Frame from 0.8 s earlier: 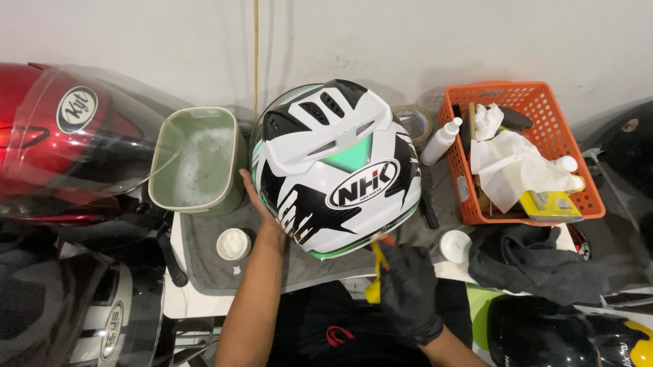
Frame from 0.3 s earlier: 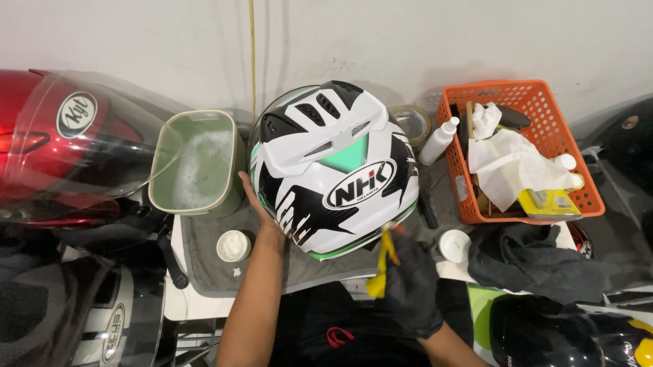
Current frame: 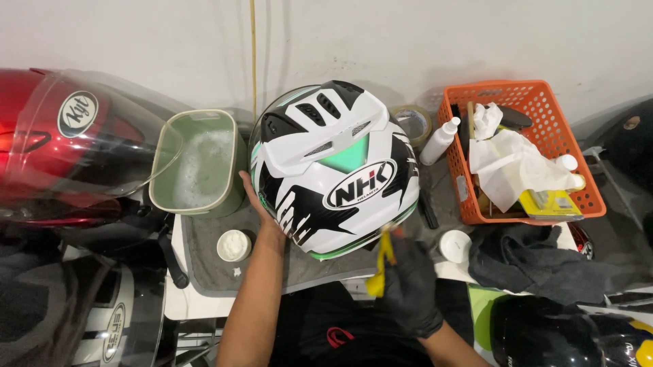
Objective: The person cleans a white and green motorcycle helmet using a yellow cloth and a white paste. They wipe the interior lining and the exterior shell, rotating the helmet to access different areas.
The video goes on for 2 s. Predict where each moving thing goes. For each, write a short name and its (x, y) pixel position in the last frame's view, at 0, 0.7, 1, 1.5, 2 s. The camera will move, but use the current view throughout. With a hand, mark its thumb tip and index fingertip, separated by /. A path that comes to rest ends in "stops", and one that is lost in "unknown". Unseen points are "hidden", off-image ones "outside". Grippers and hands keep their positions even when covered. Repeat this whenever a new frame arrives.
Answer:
yellow cloth: (382, 269) (371, 273) (368, 277) (414, 293) (423, 275)
left hand: (241, 171)/(275, 150) (241, 171)/(277, 151) (242, 171)/(276, 152) (246, 171)/(275, 157) (243, 187)/(276, 166)
right hand: (389, 261)/(393, 230) (379, 267)/(373, 238) (381, 268)/(367, 244) (417, 262)/(401, 246) (445, 249)/(445, 240)

